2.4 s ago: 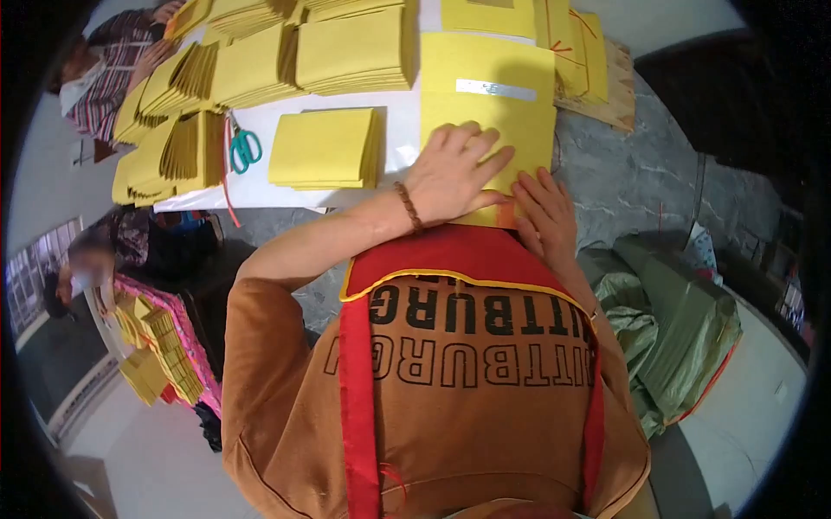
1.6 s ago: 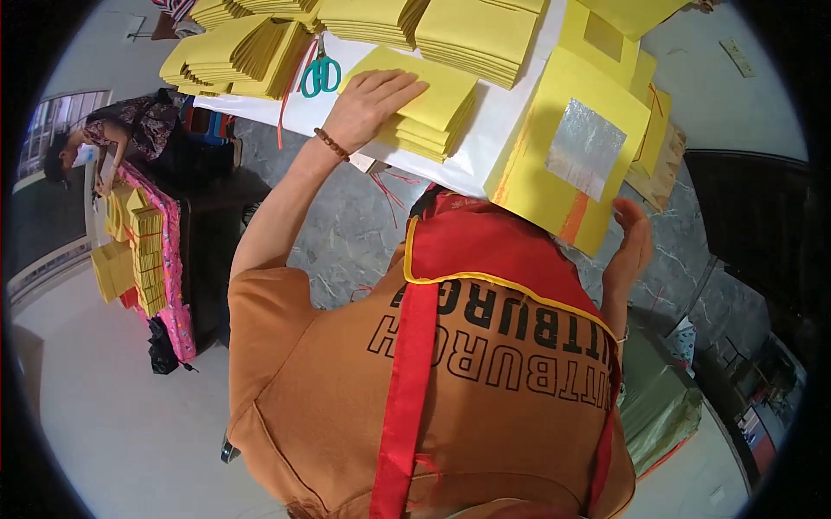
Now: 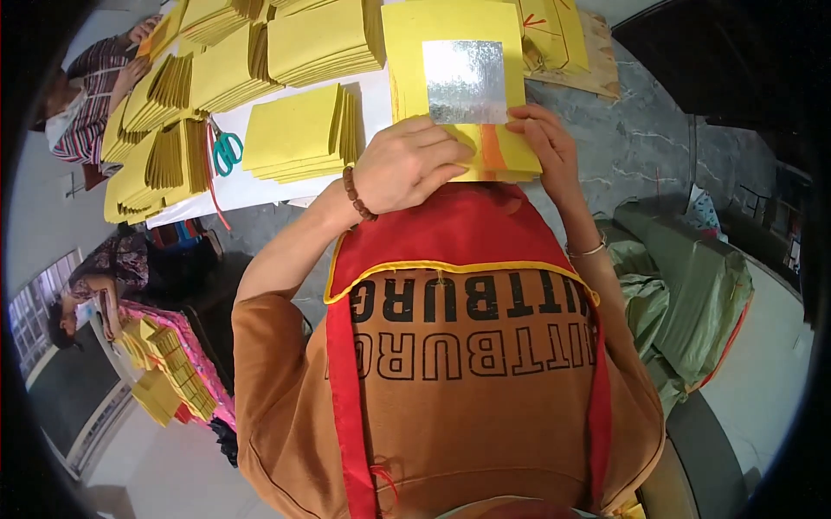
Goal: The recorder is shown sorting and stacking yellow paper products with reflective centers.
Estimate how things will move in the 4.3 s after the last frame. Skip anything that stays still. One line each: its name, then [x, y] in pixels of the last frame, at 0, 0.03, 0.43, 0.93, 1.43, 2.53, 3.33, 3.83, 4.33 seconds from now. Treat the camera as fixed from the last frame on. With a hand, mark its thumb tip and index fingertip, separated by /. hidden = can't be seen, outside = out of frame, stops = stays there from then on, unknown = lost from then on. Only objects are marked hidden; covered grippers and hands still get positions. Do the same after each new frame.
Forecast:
left hand: [459, 171]/[466, 151] [460, 168]/[463, 151] [455, 147]/[452, 144] [453, 144]/[452, 145] [451, 140]/[450, 143] [414, 103]/[409, 107] [405, 92]/[409, 114] [394, 83]/[393, 86] [488, 133]/[480, 79]
right hand: [527, 126]/[511, 126] [528, 126]/[511, 125] [525, 122]/[509, 124] [527, 119]/[509, 125] [529, 131]/[513, 126] [503, 126]/[509, 93] [508, 114]/[511, 95] [509, 116]/[513, 97] [507, 120]/[511, 104]

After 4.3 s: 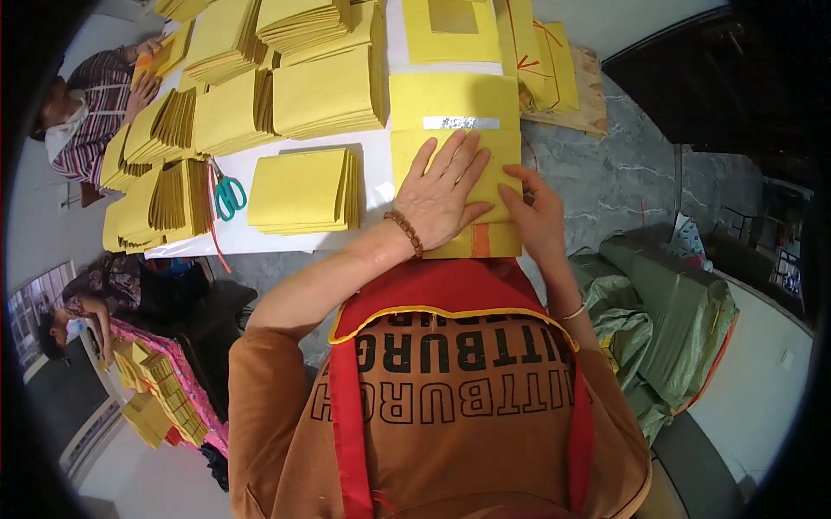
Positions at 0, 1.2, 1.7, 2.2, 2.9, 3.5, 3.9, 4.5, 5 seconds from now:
stack of folded yellow papers: [303, 193] [303, 193] [303, 193] [303, 193] [318, 190] [326, 194] [328, 204] [322, 199] [336, 196]
yellow paper with silver foil: [456, 153] [460, 146] [412, 168] [307, 180] hidden hidden hidden hidden hidden
left hand: [487, 204]/[482, 151] [470, 206]/[483, 171] [384, 198]/[399, 163] [316, 213]/[316, 182] [300, 189]/[311, 182] [302, 200]/[302, 179] [304, 233]/[296, 178] [301, 217]/[292, 172] [315, 196]/[304, 170]
right hand: [504, 190]/[508, 172] [518, 211]/[513, 178] [550, 191]/[539, 155] [340, 208]/[362, 180] [344, 202]/[374, 162] [355, 213]/[384, 167] [359, 237]/[373, 180] [349, 210]/[368, 170] [356, 190]/[361, 182]

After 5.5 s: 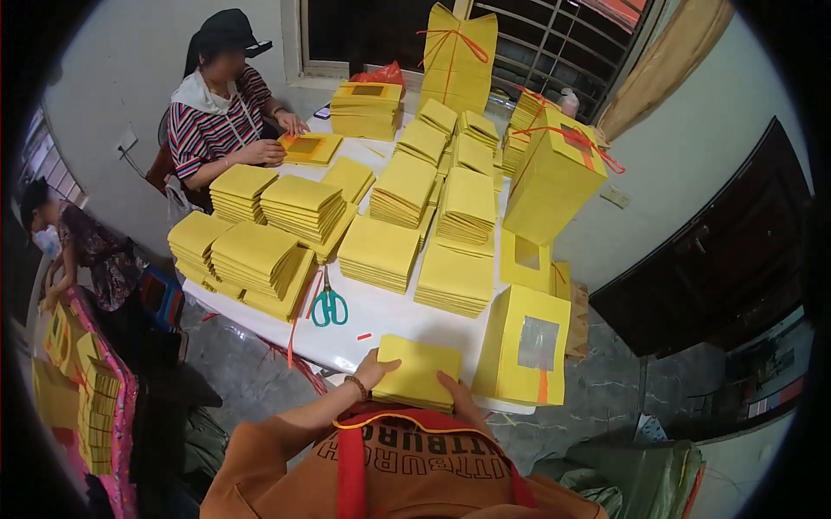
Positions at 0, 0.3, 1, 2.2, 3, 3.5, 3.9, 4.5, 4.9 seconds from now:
stack of folded yellow papers: [418, 370] [416, 374] [422, 342] [429, 305] [414, 337] [419, 327] [425, 321] [425, 334] [420, 323]
left hand: [399, 363]/[391, 355] [390, 371]/[361, 365] [396, 364]/[380, 302] [427, 352]/[387, 289] [398, 367]/[389, 318] [406, 370]/[401, 310] [403, 365]/[401, 306] [435, 343]/[456, 288] [405, 322]/[420, 259]
right hand: [441, 372]/[433, 372] [437, 379]/[436, 377] [436, 370]/[478, 329] [456, 328]/[436, 313] [412, 369]/[436, 325] [413, 360]/[437, 325] [417, 352]/[436, 324] [414, 346]/[439, 315] [424, 353]/[464, 324]

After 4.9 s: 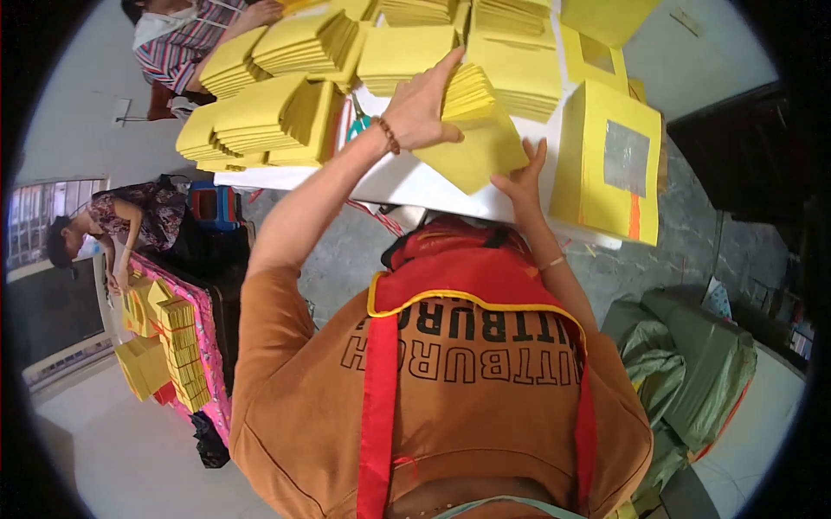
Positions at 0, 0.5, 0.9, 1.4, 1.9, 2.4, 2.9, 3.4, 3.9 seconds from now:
stack of folded yellow papers: [473, 132] [481, 146] [474, 160] [471, 165] [480, 152] [476, 143] [482, 140] [474, 146] [481, 141]
left hand: [458, 136]/[461, 58] [453, 175]/[415, 100] [444, 193]/[434, 129] [465, 187]/[505, 122] [455, 190]/[453, 117] [461, 184]/[461, 152] [447, 181]/[456, 127] [458, 179]/[450, 116] [443, 160]/[452, 100]
right hand: [489, 173]/[536, 136] [498, 182]/[515, 137] [483, 192]/[507, 149] [480, 189]/[506, 142] [481, 197]/[537, 123] [473, 178]/[511, 129] [477, 175]/[507, 131] [477, 186]/[521, 122] [493, 188]/[534, 133]

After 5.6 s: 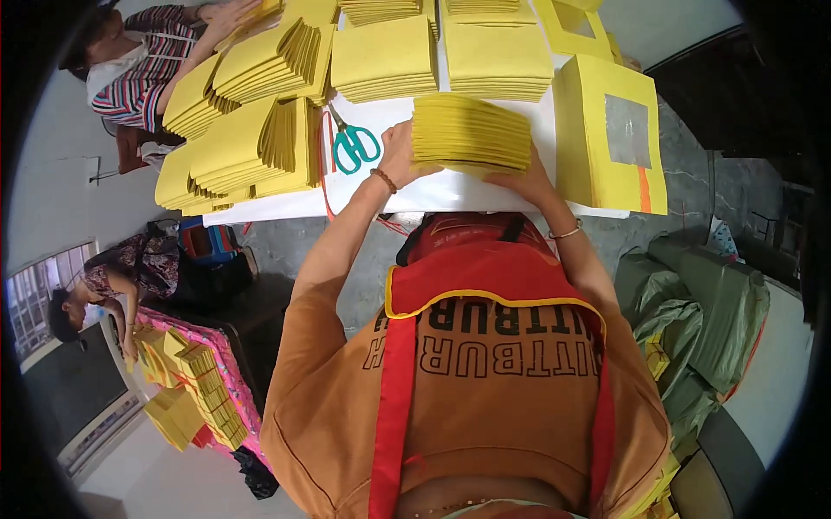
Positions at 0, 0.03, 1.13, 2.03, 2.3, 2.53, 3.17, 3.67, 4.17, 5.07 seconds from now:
stack of folded yellow papers: [471, 134] [472, 136] [460, 118] [485, 133] [496, 138] [488, 130] [519, 161] [514, 157] [510, 157] [509, 167]
left hand: [441, 165]/[433, 122] [440, 165]/[433, 123] [457, 151]/[405, 100] [468, 179]/[435, 115] [482, 194]/[441, 114] [475, 172]/[420, 107] [470, 139]/[455, 95] [472, 144]/[465, 97] [481, 153]/[465, 99] [481, 168]/[464, 98]
right hand: [486, 174]/[500, 132] [486, 174]/[500, 132] [488, 171]/[483, 137] [494, 163]/[496, 131] [526, 132]/[503, 118] [522, 118]/[492, 111] unknown

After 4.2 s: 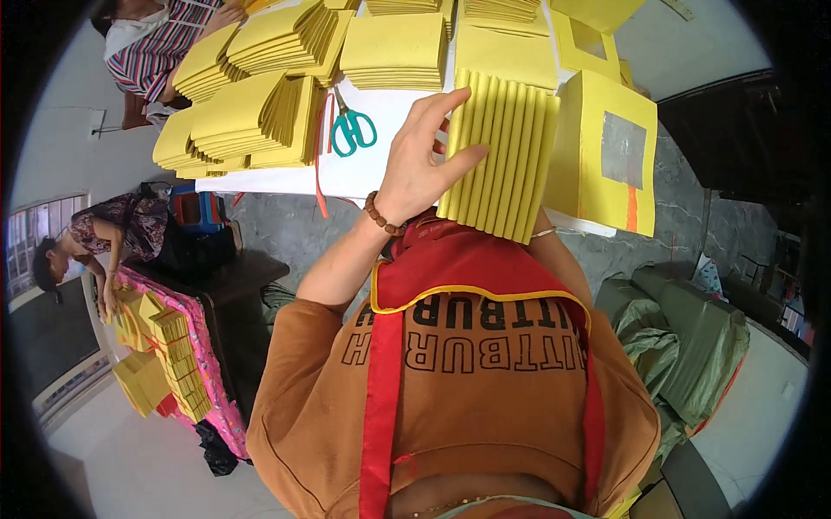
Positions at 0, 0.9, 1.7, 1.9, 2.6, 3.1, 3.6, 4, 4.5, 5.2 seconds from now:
stack of folded yellow papers: [500, 156] [498, 165] [497, 165] [497, 164] [478, 143] [476, 140] [469, 136] [488, 46] outside hidden
left hand: [473, 148]/[464, 95] [471, 163]/[463, 94] [476, 169]/[476, 104] [476, 169]/[474, 104] [462, 194]/[415, 92] [462, 167]/[431, 99] [462, 132]/[430, 71] [448, 32]/[464, 27] outside unknown

